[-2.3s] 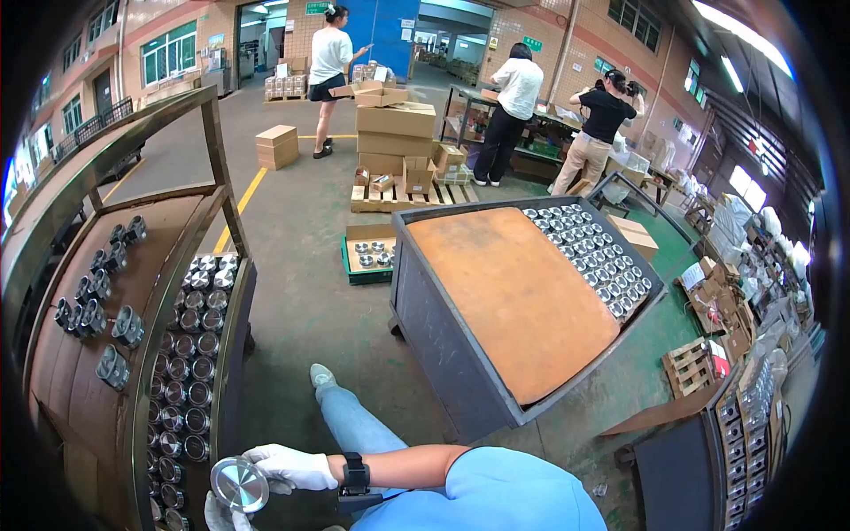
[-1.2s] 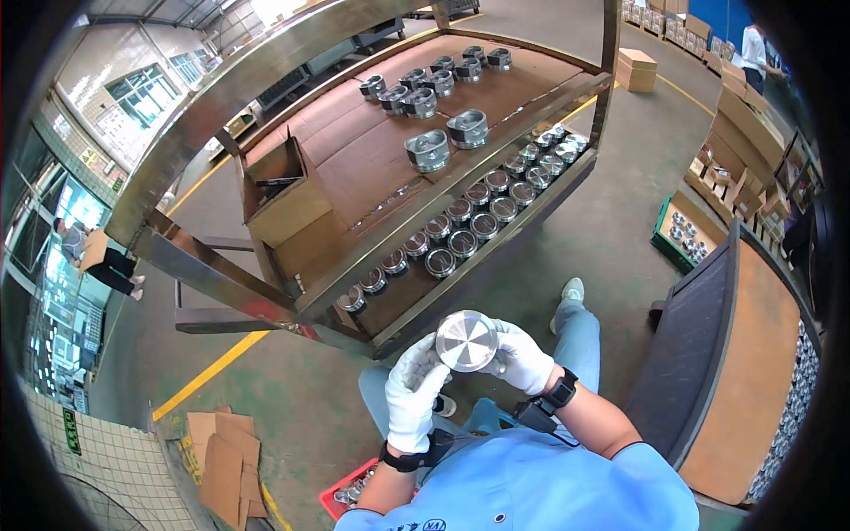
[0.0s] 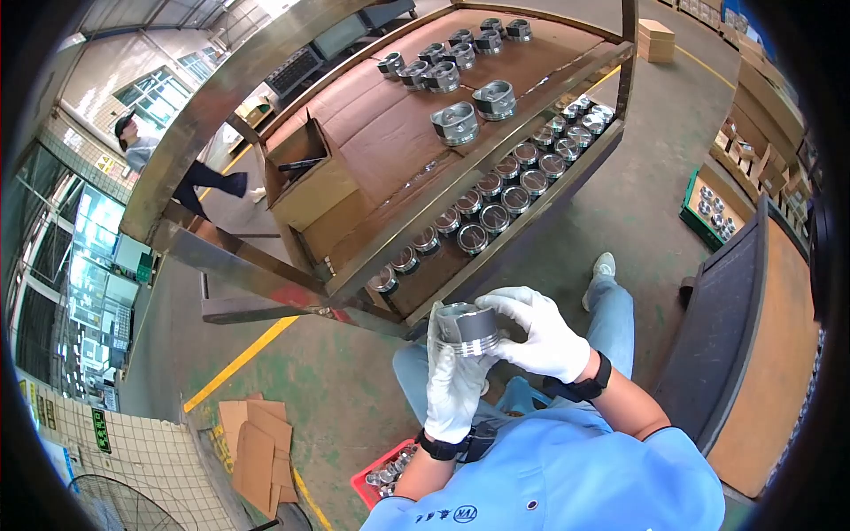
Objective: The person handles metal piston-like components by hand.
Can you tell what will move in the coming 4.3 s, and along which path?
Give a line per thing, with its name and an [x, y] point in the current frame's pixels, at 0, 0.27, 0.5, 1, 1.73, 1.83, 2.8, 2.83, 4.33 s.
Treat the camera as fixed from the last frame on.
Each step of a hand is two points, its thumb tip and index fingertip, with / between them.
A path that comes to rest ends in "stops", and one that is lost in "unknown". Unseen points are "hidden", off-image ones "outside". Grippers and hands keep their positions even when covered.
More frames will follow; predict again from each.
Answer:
silver metal piston: [467, 329] [459, 335] [456, 340] [473, 335] [461, 335] [463, 339] [436, 344] [436, 344] [501, 274]
left hand: [444, 348]/[439, 305] [478, 359]/[420, 311] [496, 353]/[409, 320] [452, 351]/[449, 317] [489, 354]/[430, 311] [503, 362]/[426, 313] [471, 379]/[413, 307] [468, 379]/[414, 307] [493, 311]/[470, 264]
right hand: [494, 348]/[483, 304] [498, 342]/[484, 297] [512, 327]/[498, 291] [502, 330]/[484, 318] [493, 357]/[483, 294] [496, 356]/[483, 293] [490, 373]/[487, 297] [490, 373]/[488, 297] [518, 285]/[514, 271]

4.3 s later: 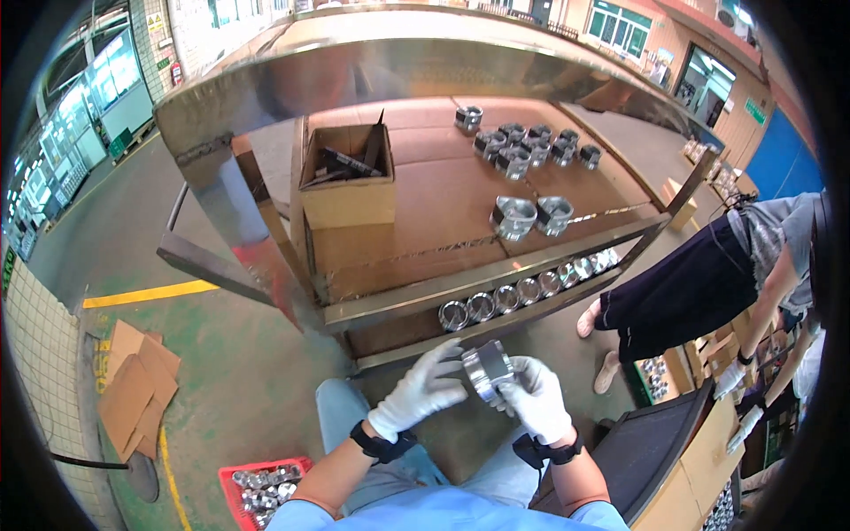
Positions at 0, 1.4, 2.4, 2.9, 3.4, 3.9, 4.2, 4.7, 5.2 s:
silver metal piston: [487, 369] [489, 183] stops
silver metal piston: [453, 316] hidden [454, 390] [455, 413] [452, 401] [425, 402] [424, 404] [425, 410] [435, 412]
left hand: [462, 396]/[455, 343] [453, 322]/[444, 308] [434, 408]/[449, 378] [439, 442]/[448, 407] [432, 425]/[446, 395] [405, 416]/[445, 393] [441, 443]/[425, 376] [458, 436]/[420, 388] [412, 411]/[468, 407]
right hand: [498, 384]/[498, 370] [520, 182]/[519, 168] [480, 408]/[470, 404] [493, 415]/[475, 408] [487, 419]/[477, 398] [484, 438]/[494, 400] [466, 441]/[481, 396] [484, 432]/[479, 407] [481, 427]/[468, 409]

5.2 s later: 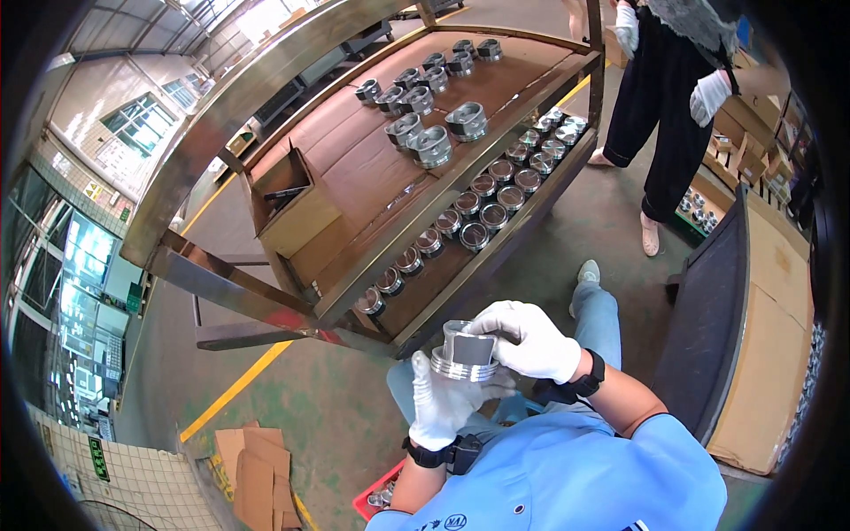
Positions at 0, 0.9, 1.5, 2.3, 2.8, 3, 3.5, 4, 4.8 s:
silver metal piston: [466, 350] [438, 365] [450, 351] [519, 170] [479, 77] [459, 97] [442, 119] [442, 111] [442, 111]
left hand: [412, 357]/[476, 332] [460, 403]/[419, 321] [485, 379]/[410, 322] [478, 264]/[441, 216] [412, 280]/[383, 246] [414, 283]/[384, 247] [411, 282]/[381, 248] [449, 302]/[441, 281] [491, 248]/[472, 238]
right hand: [495, 345]/[471, 333] [468, 384]/[455, 335] [486, 353]/[470, 305] [542, 186]/[531, 176] [475, 87]/[490, 84] [457, 104]/[469, 100] [446, 126]/[450, 114] [490, 115]/[480, 105] [549, 338]/[545, 328]

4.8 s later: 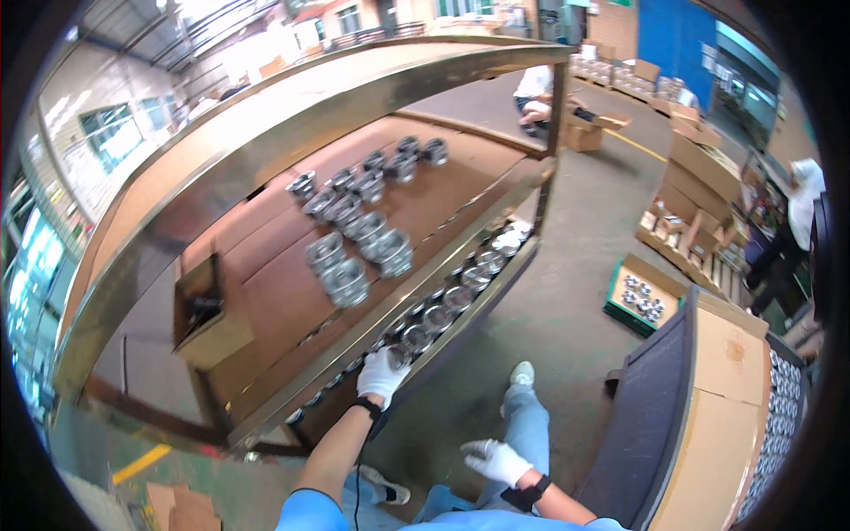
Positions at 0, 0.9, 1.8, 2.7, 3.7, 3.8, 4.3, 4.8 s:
silver metal piston: [396, 356] [373, 429] [412, 485] [372, 499] [362, 500] [367, 500] [375, 497] [363, 497]
left hand: [411, 367]/[392, 354] [343, 417]/[375, 400] [384, 507]/[384, 477] [339, 503]/[379, 465] [400, 511]/[322, 487] [401, 507]/[326, 485] [328, 504]/[399, 485] outside/[331, 461]
right hand: [466, 460]/[463, 449] [440, 460]/[434, 443] [423, 469]/[400, 460] [400, 512]/[386, 479] [412, 493]/[387, 472] [400, 498]/[376, 478] [405, 488]/[378, 477] [399, 508]/[380, 469]

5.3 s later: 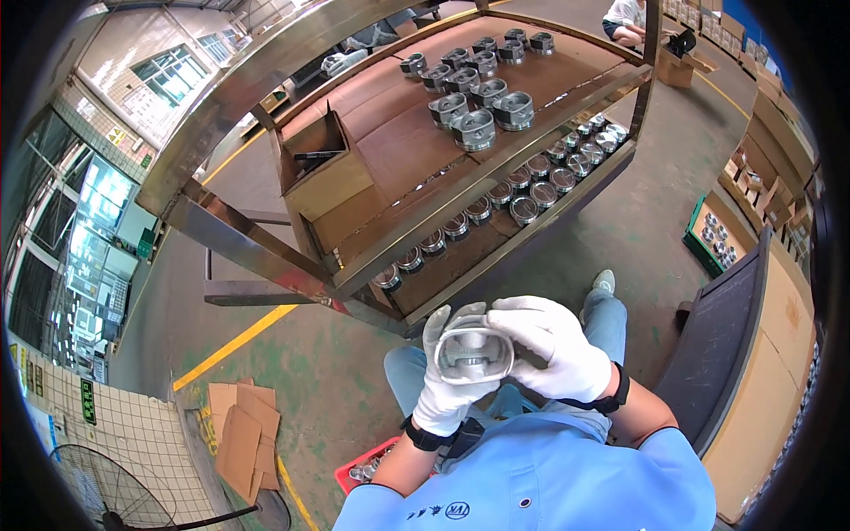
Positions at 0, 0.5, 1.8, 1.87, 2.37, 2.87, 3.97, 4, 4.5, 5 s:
silver metal piston: [473, 352] [487, 326] [560, 100] [557, 98] [551, 93] stops
silver metal piston: [523, 210] [523, 210] [523, 210] [523, 210] [523, 210] [519, 211] [544, 300] [541, 304] [513, 332] [515, 332]
left hand: [494, 386]/[440, 301] [514, 356]/[457, 294] [462, 296]/[448, 284] [465, 294]/[451, 281] [474, 290]/[463, 281] [448, 328]/[443, 316] [525, 337]/[530, 316] [531, 340]/[538, 319] [489, 329]/[501, 340] [483, 328]/[505, 324]
right hand: [507, 365]/[490, 323] [530, 340]/[530, 281] [568, 98]/[556, 91] [572, 92]/[557, 83] [534, 218]/[538, 195] [517, 225]/[521, 205] [578, 278]/[532, 274] [577, 281]/[529, 277] [533, 330]/[516, 320] [529, 329]/[520, 320]

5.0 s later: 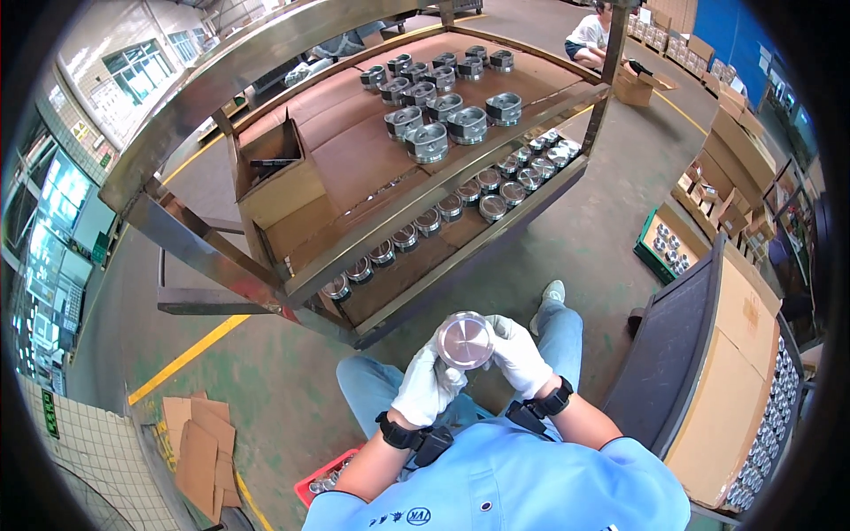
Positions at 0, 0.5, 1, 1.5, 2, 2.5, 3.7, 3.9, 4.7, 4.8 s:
silver metal piston: [465, 340] [453, 337] [447, 335] [441, 343] [436, 340] [448, 341] [412, 350] [408, 345] [413, 336] [414, 336]
left hand: [433, 337]/[455, 333] [406, 331]/[469, 318] [405, 346]/[448, 309] [474, 380]/[407, 306] [476, 364]/[402, 304] [438, 351]/[412, 308] [389, 370]/[392, 303] [380, 373]/[401, 306] [421, 374]/[367, 310] [422, 372]/[371, 308]
right hand: [480, 337]/[470, 328] [489, 330]/[476, 304] [468, 363]/[465, 313] [476, 347]/[459, 301] [477, 335]/[464, 310] [476, 336]/[453, 321] [446, 376]/[439, 320] [442, 382]/[437, 318] [466, 364]/[471, 304] [468, 360]/[473, 306]

